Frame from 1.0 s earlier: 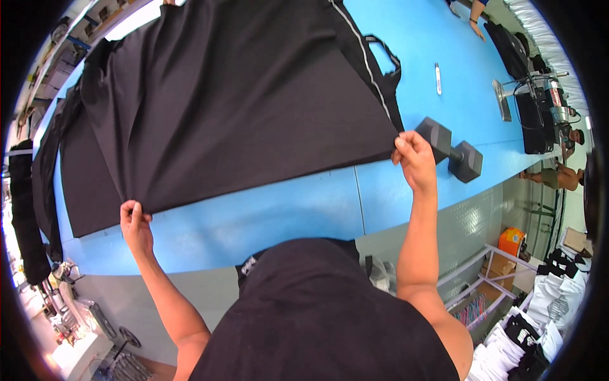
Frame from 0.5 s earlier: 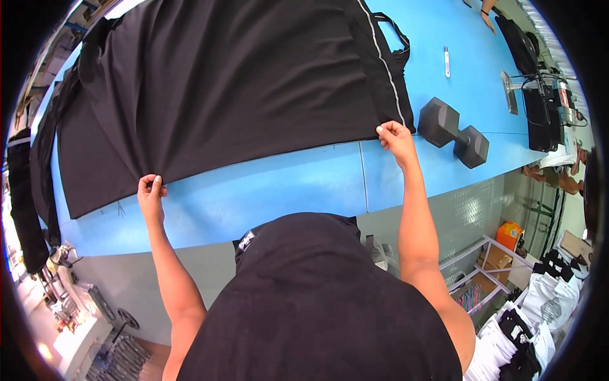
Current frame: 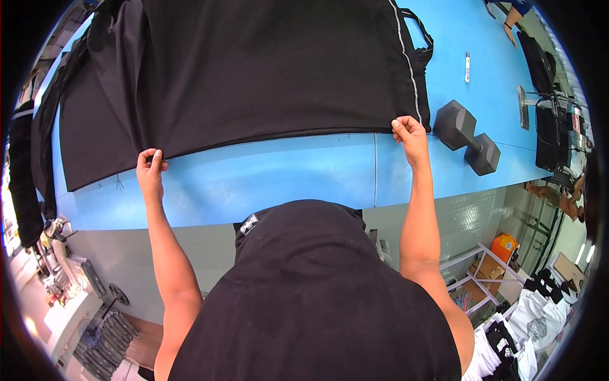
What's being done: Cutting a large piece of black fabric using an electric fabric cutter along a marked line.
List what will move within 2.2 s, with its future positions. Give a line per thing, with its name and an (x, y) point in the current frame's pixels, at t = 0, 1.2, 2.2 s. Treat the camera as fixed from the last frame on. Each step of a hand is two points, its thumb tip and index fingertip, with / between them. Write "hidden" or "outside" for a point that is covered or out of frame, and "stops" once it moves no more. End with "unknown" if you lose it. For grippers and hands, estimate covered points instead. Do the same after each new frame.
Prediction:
large black fabric sheet: (252, 62) (237, 67) (214, 87)
right hand: (394, 120)/(395, 123) (322, 126)/(332, 91) unknown

